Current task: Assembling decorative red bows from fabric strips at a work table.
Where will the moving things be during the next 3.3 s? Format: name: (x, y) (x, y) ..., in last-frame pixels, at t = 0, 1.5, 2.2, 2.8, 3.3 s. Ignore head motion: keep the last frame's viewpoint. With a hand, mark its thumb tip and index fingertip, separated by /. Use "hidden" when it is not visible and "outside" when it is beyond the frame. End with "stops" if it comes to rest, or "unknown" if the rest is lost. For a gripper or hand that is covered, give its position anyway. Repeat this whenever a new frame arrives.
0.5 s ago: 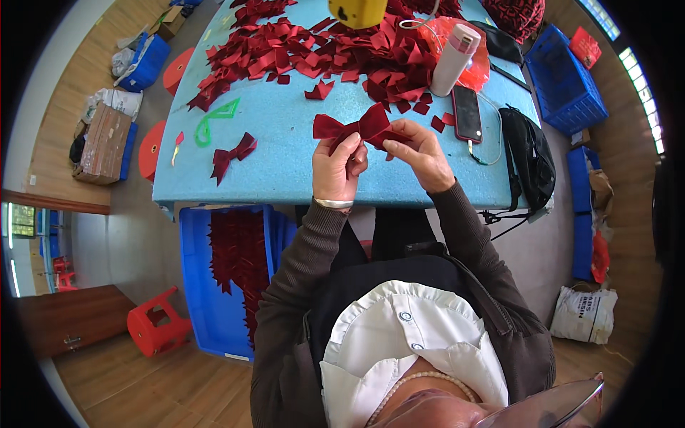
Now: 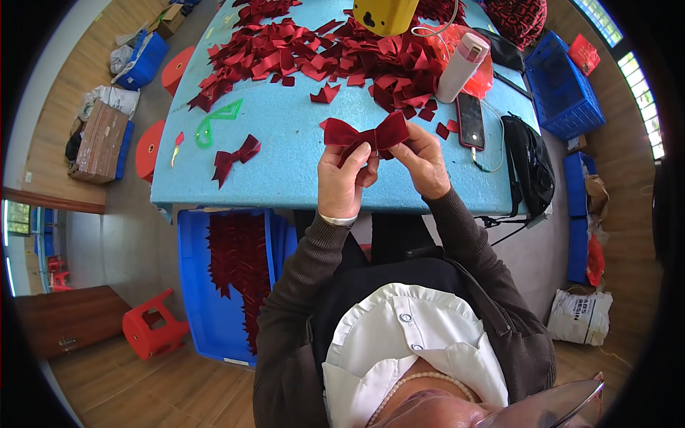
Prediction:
dark red velvet bow: (366, 137) (420, 105) (460, 116) (426, 114) (404, 117)
left hand: (365, 144)/(363, 139) (419, 109)/(410, 92) (459, 130)/(450, 108) (433, 129)/(424, 103) (411, 128)/(400, 107)
right hand: (390, 142)/(383, 130) (432, 110)/(431, 94) (464, 118)/(479, 100) (436, 120)/(439, 107) (417, 128)/(414, 118)

